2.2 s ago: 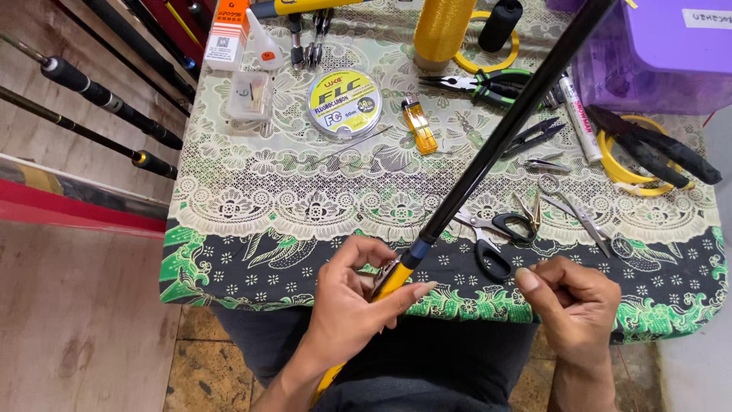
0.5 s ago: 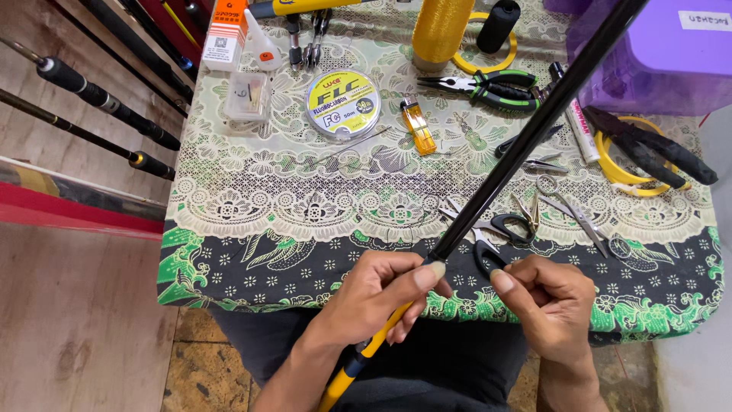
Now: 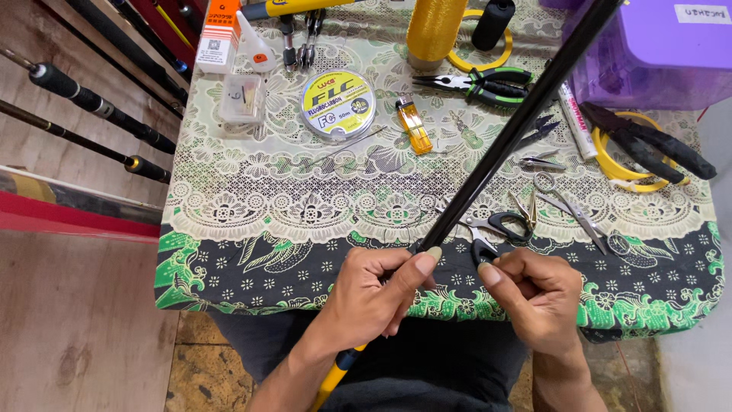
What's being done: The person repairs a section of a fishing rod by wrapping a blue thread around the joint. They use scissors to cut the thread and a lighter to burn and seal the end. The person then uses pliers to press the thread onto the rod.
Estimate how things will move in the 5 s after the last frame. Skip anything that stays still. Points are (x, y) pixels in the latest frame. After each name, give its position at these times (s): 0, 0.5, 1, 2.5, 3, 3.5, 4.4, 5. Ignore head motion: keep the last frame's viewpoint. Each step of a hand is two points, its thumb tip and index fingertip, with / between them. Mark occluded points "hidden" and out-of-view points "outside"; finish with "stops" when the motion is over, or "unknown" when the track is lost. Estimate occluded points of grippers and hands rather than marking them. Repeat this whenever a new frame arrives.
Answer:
black and yellow fishing rod: (478, 180) (430, 165) (448, 164) (447, 162) (445, 165) (447, 178) (443, 199) (478, 208)
brass nail clipper: (526, 209) (526, 209) (523, 195) (421, 238) (479, 219) (546, 211) (543, 221) (543, 221)
left hand: (433, 257)/(426, 298) (400, 239)/(380, 268) (411, 240)/(385, 259) (408, 239)/(381, 258) (408, 239)/(384, 256) (411, 256)/(392, 285) (397, 277)/(397, 312) (425, 304)/(389, 293)
right hand: (483, 269)/(507, 296) (531, 210)/(539, 199) (519, 207)/(521, 215) (416, 265)/(443, 241) (467, 245)/(505, 219) (528, 226)/(544, 200) (425, 287)/(422, 278) (431, 283)/(436, 263)

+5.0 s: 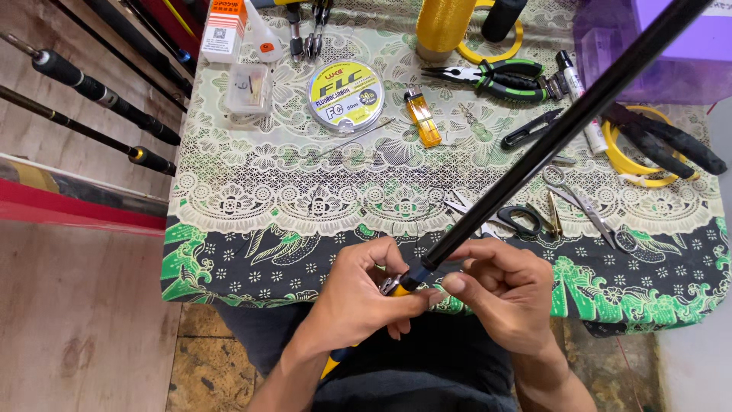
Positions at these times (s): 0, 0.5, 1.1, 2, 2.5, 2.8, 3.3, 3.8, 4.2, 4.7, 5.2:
black and yellow fishing rod: (494, 200) (525, 203) (525, 184) (491, 180) (498, 175) (494, 168) (486, 163) (490, 170) (477, 172) (481, 169) (504, 179)
left hand: (439, 297)/(403, 285) (461, 307)/(450, 309) (455, 284)/(424, 257) (436, 320)/(401, 276) (436, 298)/(408, 269) (420, 278)/(408, 280) (417, 268)/(416, 287) (440, 297)/(399, 273) (419, 283)/(415, 264) (403, 270)/(426, 303) (415, 275)/(442, 299)
right hand: (445, 276)/(449, 255) (464, 271)/(462, 239) (514, 256)/(505, 222) (539, 262)/(549, 284) (544, 263)/(557, 288) (550, 263)/(567, 294) (541, 266)/(558, 295) (540, 268)/(556, 292) (542, 265)/(564, 296) (528, 267)/(547, 293) (529, 264)/(548, 287)

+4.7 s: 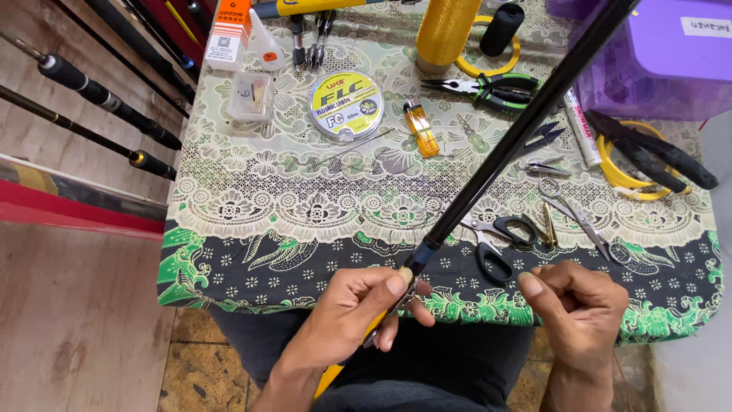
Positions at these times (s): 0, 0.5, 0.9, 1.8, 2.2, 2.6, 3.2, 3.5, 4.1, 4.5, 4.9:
black and yellow fishing rod: (479, 181) (502, 191) (476, 185) (490, 193) (503, 198) (476, 187) (483, 191) (497, 193) (489, 189) (499, 193) (494, 196)
left hand: (402, 278)/(423, 312) (413, 284)/(439, 308) (420, 299)/(375, 286) (429, 328)/(411, 289) (416, 296)/(424, 314) (420, 288)/(390, 281) (431, 310)/(395, 291) (410, 286)/(425, 301) (407, 282)/(414, 289) (410, 281)/(415, 313) (432, 315)/(404, 295)
right hand: (524, 278)/(543, 305) (526, 275)/(544, 299) (534, 279)/(551, 306) (520, 278)/(539, 311) (514, 281)/(533, 307) (520, 278)/(536, 301) (511, 280)/(529, 306) (509, 276)/(529, 306) (514, 276)/(533, 305) (508, 276)/(535, 308) (505, 276)/(536, 307)

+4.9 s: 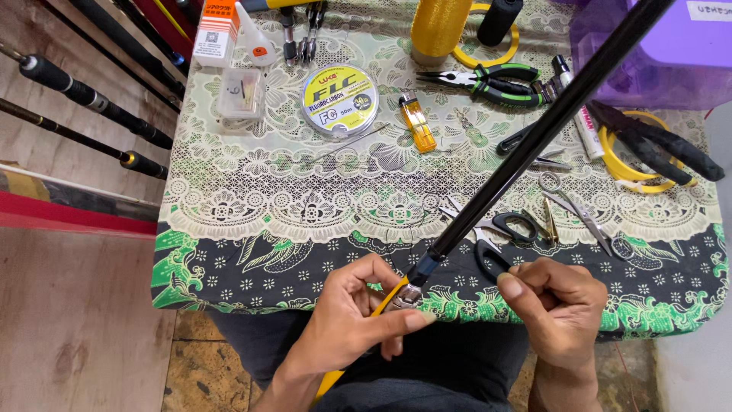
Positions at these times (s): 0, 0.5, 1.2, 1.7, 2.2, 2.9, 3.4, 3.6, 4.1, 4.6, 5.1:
black and yellow fishing rod: (489, 195) (464, 182) (481, 193) (485, 194) (501, 194) (492, 199) (497, 201) (482, 192) (514, 203) (492, 195) (495, 197)
left hand: (426, 319)/(397, 298) (421, 300)/(385, 279) (421, 317)/(408, 294) (431, 312)/(421, 304) (409, 289)/(413, 294) (431, 309)/(426, 308) (422, 299)/(435, 314) (430, 301)/(390, 284) (421, 291)/(429, 299) (425, 291)/(422, 306) (433, 315)/(406, 304)
right hand: (502, 277)/(534, 308) (504, 276)/(517, 300) (494, 276)/(524, 308) (494, 275)/(521, 306) (507, 274)/(523, 300) (490, 275)/(515, 304) (485, 274)/(503, 301) (491, 272)/(512, 301) (492, 272)/(509, 295) (492, 271)/(513, 299) (486, 271)/(512, 300)

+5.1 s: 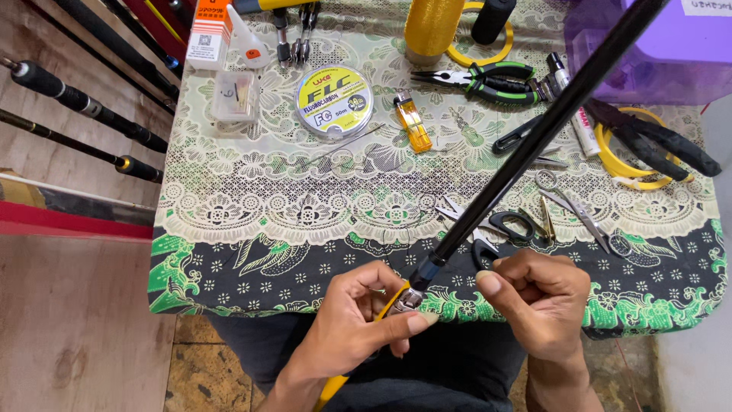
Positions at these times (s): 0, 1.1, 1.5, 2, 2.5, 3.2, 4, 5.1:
black and yellow fishing rod: (489, 198) (523, 229) (526, 230) (496, 220) (468, 231) (485, 250) (494, 262) (418, 169)
left hand: (429, 318)/(402, 307) (450, 320)/(459, 293) (471, 340)/(465, 287) (426, 329)/(421, 288) (394, 333)/(388, 299) (396, 330)/(400, 312) (403, 340)/(409, 318) (384, 288)/(355, 243)
right hand: (481, 273)/(508, 302) (492, 294)/(467, 280) (490, 301)/(473, 307) (445, 301)/(429, 277) (403, 202)/(399, 197) (356, 190)/(358, 191) (294, 226)/(269, 215) (377, 241)/(366, 228)

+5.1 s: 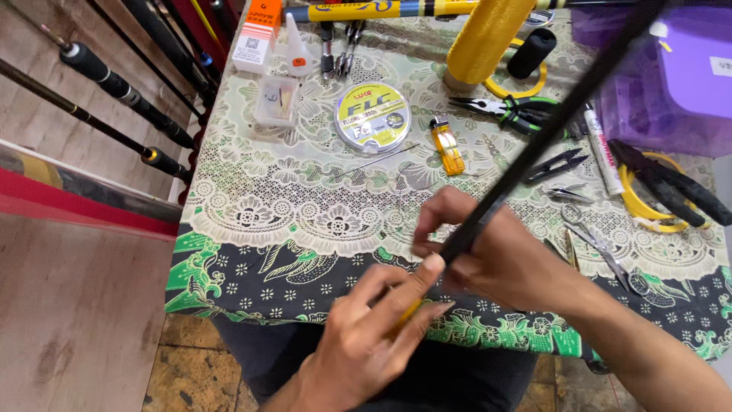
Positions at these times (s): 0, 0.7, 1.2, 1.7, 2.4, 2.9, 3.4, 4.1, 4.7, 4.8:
black and yellow fishing rod: (499, 192) (521, 173) (524, 175) (544, 176) (514, 183) (505, 191) (510, 192) (483, 200) (457, 186) (463, 188)
left hand: (445, 307)/(432, 259) (456, 264)/(475, 229) (450, 263)/(480, 230) (421, 268)/(488, 232) (440, 265)/(467, 236) (443, 265)/(467, 238) (444, 270)/(469, 245) (430, 291)/(440, 262) (404, 282)/(410, 249) (408, 287)/(412, 250)
right hand: (431, 258)/(424, 244) (502, 263)/(540, 271) (516, 232)/(537, 257) (532, 230)/(530, 253) (487, 263)/(469, 245) (552, 366)/(546, 348) (482, 376)/(479, 357) (486, 324)/(472, 292) (557, 320)/(582, 354) (561, 317)/(585, 353)

